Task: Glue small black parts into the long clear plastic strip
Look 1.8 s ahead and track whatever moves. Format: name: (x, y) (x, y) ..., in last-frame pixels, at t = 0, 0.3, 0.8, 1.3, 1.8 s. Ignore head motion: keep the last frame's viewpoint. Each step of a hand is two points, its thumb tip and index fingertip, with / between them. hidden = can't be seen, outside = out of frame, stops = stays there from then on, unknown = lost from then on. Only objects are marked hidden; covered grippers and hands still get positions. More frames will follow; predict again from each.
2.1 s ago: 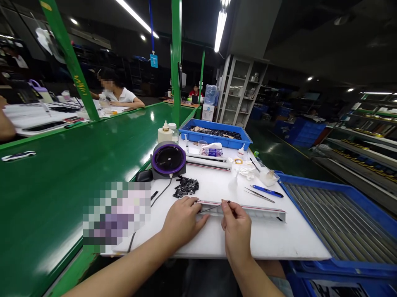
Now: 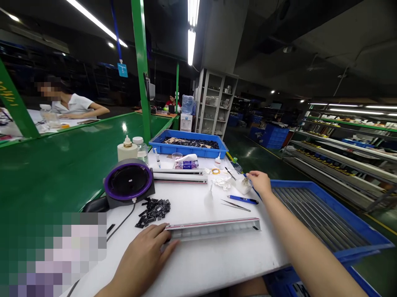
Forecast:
right hand: (249, 172)/(251, 172) (264, 216)/(259, 207) (259, 233)/(253, 210) (258, 233)/(252, 209) (247, 238)/(245, 217)

